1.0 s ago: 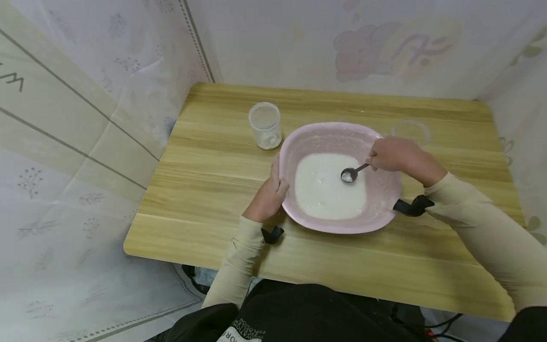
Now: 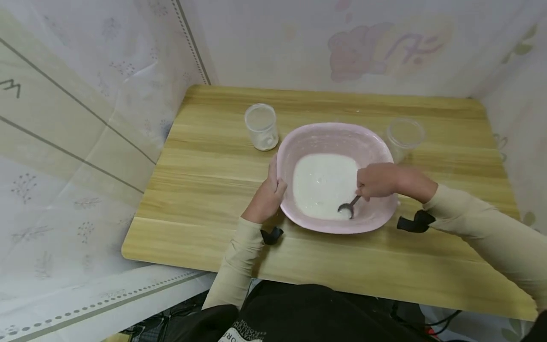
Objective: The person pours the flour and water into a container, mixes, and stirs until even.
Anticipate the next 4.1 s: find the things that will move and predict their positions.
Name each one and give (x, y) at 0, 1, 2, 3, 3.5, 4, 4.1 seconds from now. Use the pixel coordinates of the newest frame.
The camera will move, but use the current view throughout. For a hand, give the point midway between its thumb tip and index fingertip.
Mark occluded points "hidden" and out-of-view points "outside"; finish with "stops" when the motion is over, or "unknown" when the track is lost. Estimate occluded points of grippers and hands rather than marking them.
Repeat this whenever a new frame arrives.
small metal spoon: (350, 205) (308, 166) (369, 181) (373, 174) (357, 174) (343, 208) hidden
right hand: (355, 195) (318, 161) (383, 166) (383, 172) (366, 177) (340, 206) unknown

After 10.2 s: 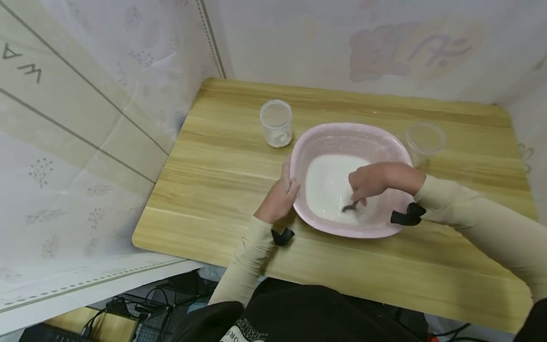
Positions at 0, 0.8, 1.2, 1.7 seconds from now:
small metal spoon: (351, 206) (317, 182) (355, 156) (358, 199)
right hand: (348, 199) (324, 179) (364, 153) (359, 191)

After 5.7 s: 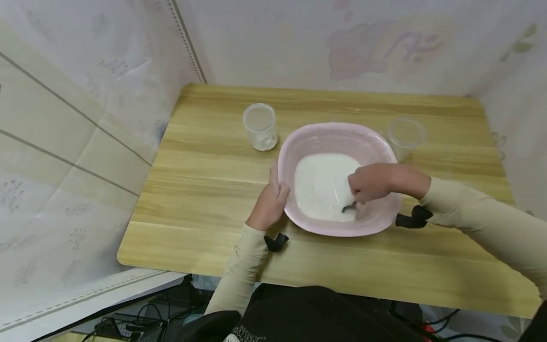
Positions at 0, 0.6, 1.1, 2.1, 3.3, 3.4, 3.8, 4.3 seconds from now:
small metal spoon: (351, 206) (308, 168) (306, 168) (302, 182) (301, 187) (304, 190) (307, 175) (328, 149)
right hand: (351, 200) (313, 169) (314, 172) (312, 190) (315, 197) (317, 198) (316, 180) (338, 149)

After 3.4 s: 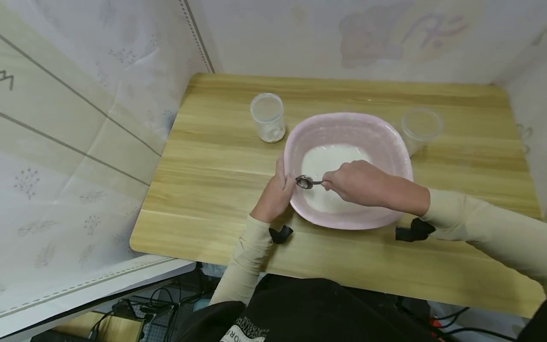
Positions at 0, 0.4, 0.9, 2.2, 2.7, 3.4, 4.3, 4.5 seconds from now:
small metal spoon: (310, 182) (315, 167) (336, 140) (347, 144) (323, 141) (356, 145) (314, 160) (342, 145)
right hand: (324, 190) (323, 173) (346, 141) (352, 144) (331, 139) (362, 139) (321, 161) (346, 144)

